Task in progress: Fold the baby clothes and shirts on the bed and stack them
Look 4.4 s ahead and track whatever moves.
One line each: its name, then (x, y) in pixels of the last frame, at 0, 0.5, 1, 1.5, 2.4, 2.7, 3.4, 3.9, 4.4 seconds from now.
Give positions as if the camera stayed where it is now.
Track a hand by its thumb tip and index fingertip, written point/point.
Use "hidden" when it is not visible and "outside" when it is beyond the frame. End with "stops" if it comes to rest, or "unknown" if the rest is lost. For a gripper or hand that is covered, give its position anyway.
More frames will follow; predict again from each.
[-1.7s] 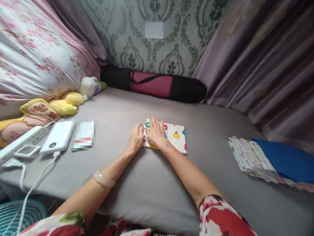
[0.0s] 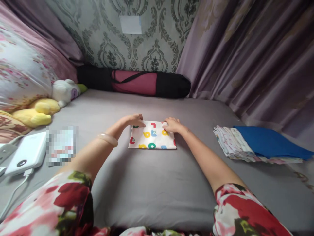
white baby garment with colorful letters: (153, 135) (153, 133) (157, 120) (154, 131) stops
left hand: (145, 125)/(143, 122) (142, 122)/(144, 122) (139, 119)/(143, 117) (144, 130)/(149, 126) (145, 125)/(148, 118) (136, 125)/(139, 118) (129, 122)/(132, 117) (128, 122)/(131, 117) (136, 121)/(137, 116)
right hand: (164, 126)/(164, 123) (168, 127)/(165, 123) (175, 124)/(167, 121) (167, 130)/(162, 123) (150, 127)/(151, 119) (149, 126)/(150, 119) (140, 125)/(143, 118) (132, 126)/(136, 118) unknown

